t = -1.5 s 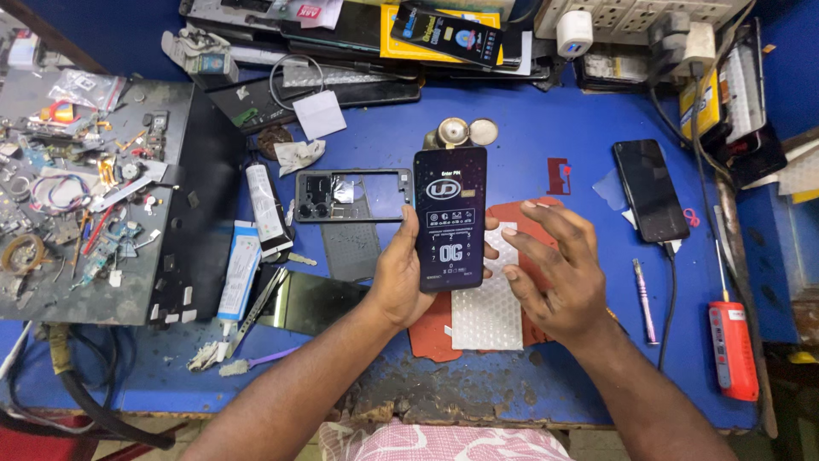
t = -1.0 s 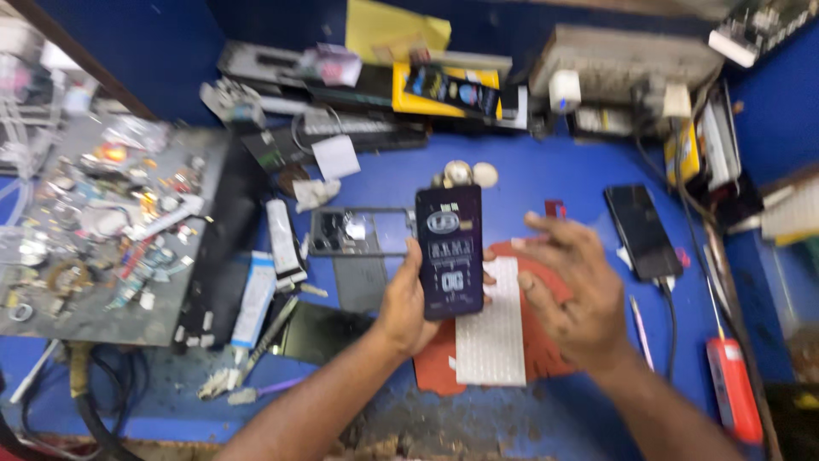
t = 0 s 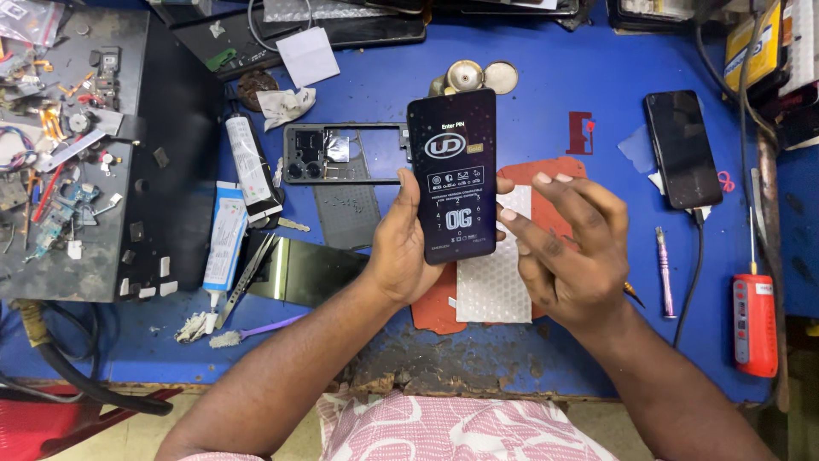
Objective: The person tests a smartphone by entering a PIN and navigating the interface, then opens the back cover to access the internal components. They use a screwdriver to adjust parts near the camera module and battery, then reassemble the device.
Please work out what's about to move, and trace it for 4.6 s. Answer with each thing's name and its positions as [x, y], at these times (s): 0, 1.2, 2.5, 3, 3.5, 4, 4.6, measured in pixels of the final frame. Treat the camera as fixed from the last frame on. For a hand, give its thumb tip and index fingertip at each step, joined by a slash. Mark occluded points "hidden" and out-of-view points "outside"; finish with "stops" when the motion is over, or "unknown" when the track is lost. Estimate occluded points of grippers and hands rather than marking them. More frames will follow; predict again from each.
left hand: [398, 167]/[477, 156] [402, 166]/[477, 161] [404, 168]/[480, 167] [401, 171]/[477, 166] [405, 169]/[480, 170] [405, 171]/[476, 177] [405, 171]/[468, 168]
right hand: [532, 234]/[507, 211] [514, 237]/[492, 211] [511, 245]/[489, 225] [518, 235]/[493, 213] [500, 254]/[476, 234] [506, 253]/[483, 232] [491, 259]/[467, 240]

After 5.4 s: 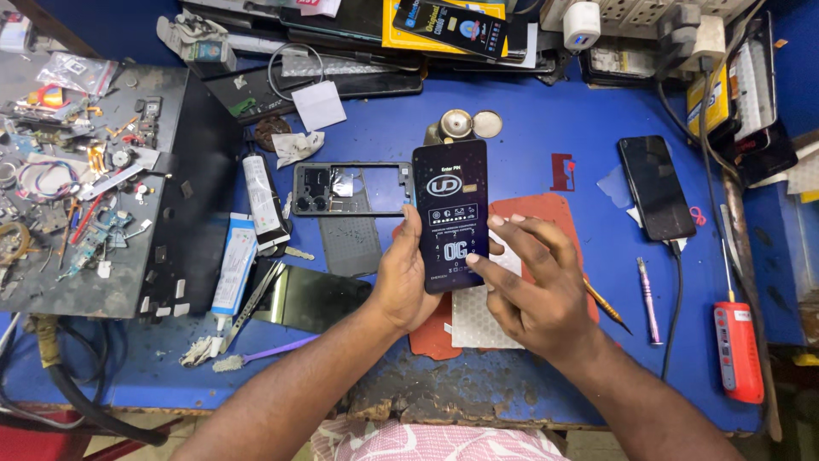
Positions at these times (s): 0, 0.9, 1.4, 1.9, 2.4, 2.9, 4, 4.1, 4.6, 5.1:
smartphone with printed screen film: [452, 216] [449, 217] [437, 213] [447, 214] [461, 227] stops
left hand: [402, 204]/[468, 204] [402, 204]/[475, 206] [391, 199]/[459, 200] [403, 199]/[468, 201] [414, 214]/[465, 214] [416, 217]/[479, 221] [412, 217]/[472, 215] [413, 217]/[476, 216] stops
right hand: [496, 280]/[474, 259] [629, 286]/[623, 272] unknown

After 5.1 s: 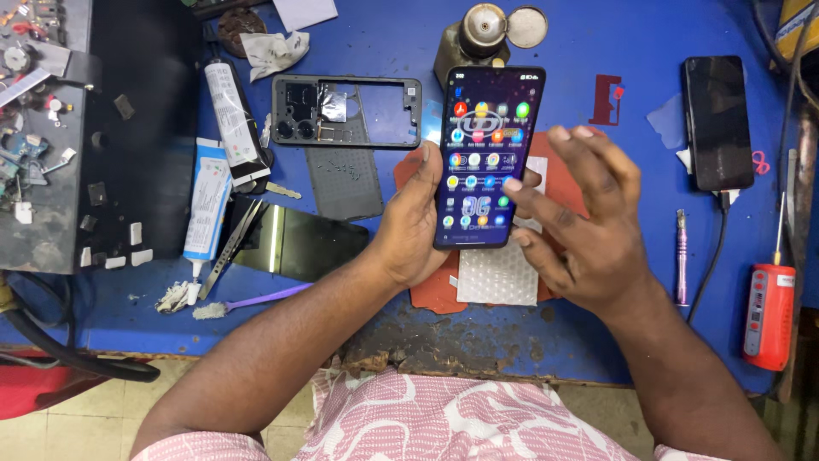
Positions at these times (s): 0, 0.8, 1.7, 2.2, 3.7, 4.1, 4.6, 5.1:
smartphone with printed screen film: [486, 158] [492, 165] [479, 148] [468, 139] stops
left hand: [422, 143]/[505, 147] [431, 150]/[501, 155] [412, 137]/[493, 142] [403, 132]/[487, 136] [406, 131]/[487, 136] [400, 129]/[483, 129] [398, 129]/[486, 128] [400, 130]/[488, 136]
right hand: [513, 230]/[513, 185] [505, 246]/[498, 209] [497, 238]/[482, 211] [498, 246]/[478, 219] [479, 244]/[464, 209] [480, 236]/[464, 208] [483, 240]/[470, 219] [468, 246]/[450, 223]

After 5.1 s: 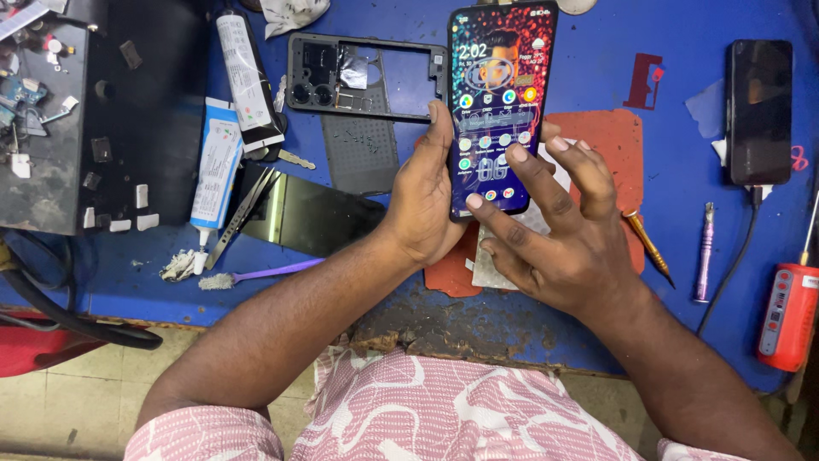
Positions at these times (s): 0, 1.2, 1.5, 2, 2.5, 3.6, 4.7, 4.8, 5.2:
smartphone with printed screen film: [499, 113] [507, 118] [505, 122] [503, 119] [519, 132] [527, 143] [506, 114] [506, 118] [527, 157]
left hand: [427, 101]/[522, 114] [436, 108]/[519, 120] [435, 113]/[511, 117] [430, 110]/[514, 114] [452, 118]/[531, 127] [459, 125]/[541, 140] [432, 101]/[525, 112] [433, 104]/[525, 110] [468, 141]/[538, 157]
right hand: [486, 232]/[471, 206] [502, 222]/[496, 185] [485, 238]/[476, 206] [485, 247]/[479, 216] [518, 222]/[521, 178] [527, 233]/[526, 197] [507, 242]/[494, 222] [510, 231]/[502, 203] [553, 195]/[586, 131]

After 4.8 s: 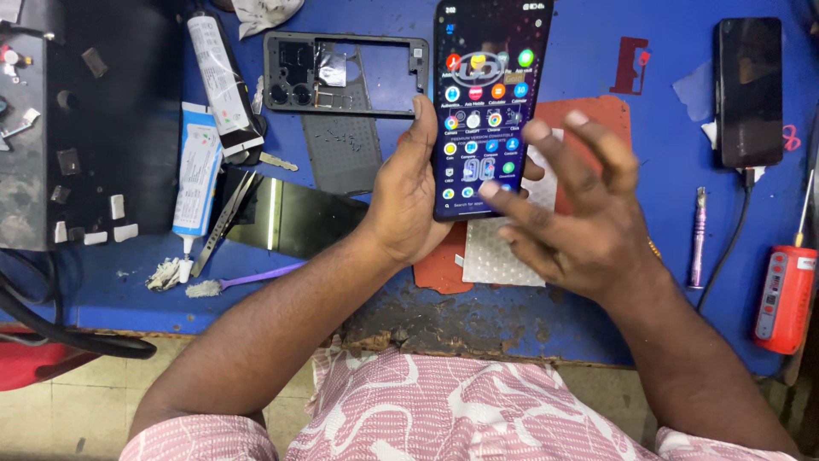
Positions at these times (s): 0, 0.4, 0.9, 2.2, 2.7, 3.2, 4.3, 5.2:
smartphone with printed screen film: [490, 109] [515, 148] [503, 134] [478, 101] [453, 77] [459, 79] [519, 147] [461, 84]
left hand: [414, 98]/[510, 100] [452, 134]/[527, 147] [436, 123]/[511, 130] [419, 116]/[503, 94] [392, 96]/[479, 47] [399, 101]/[483, 51] [466, 161]/[525, 158] [400, 95]/[493, 62]
right hand: [501, 224]/[491, 196] [542, 185]/[574, 118] [519, 204]/[533, 154] [478, 212]/[488, 155] [484, 216]/[488, 164] [483, 213]/[487, 166] [524, 165]/[550, 90] [488, 209]/[487, 165]

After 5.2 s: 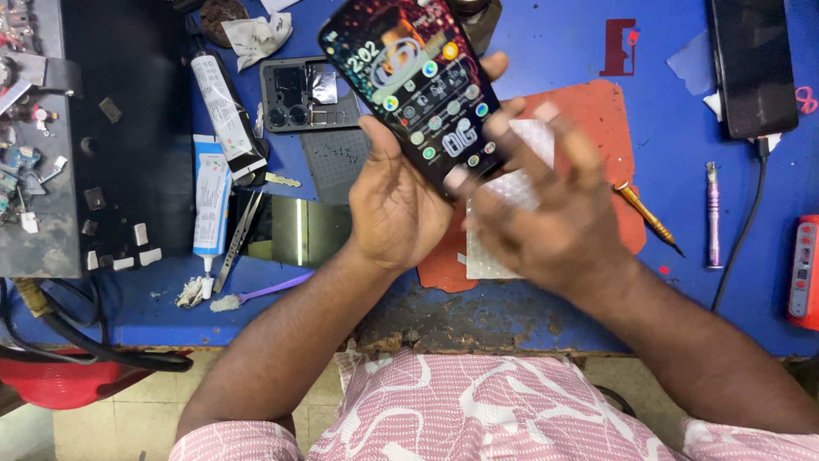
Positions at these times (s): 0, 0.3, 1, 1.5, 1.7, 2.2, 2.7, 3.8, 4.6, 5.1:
smartphone with printed screen film: [418, 93] [402, 90] [500, 140] [506, 146] [510, 147] [459, 106] [429, 94] [495, 139] stops
left hand: [357, 114]/[452, 65] [341, 119]/[437, 45] [443, 163]/[509, 147] [450, 165]/[517, 153] [451, 164]/[515, 151] [398, 124]/[492, 98] [360, 109]/[464, 59] [428, 124]/[509, 130] [429, 126]/[513, 130] [426, 128]/[506, 134]
right hand: [477, 208]/[464, 166] [486, 200]/[477, 161] [496, 178]/[499, 111] [497, 170]/[511, 98] [503, 174]/[511, 99] [482, 198]/[476, 156] [540, 168]/[531, 144] [532, 171]/[536, 123] [534, 175]/[543, 129] [515, 200]/[514, 169]

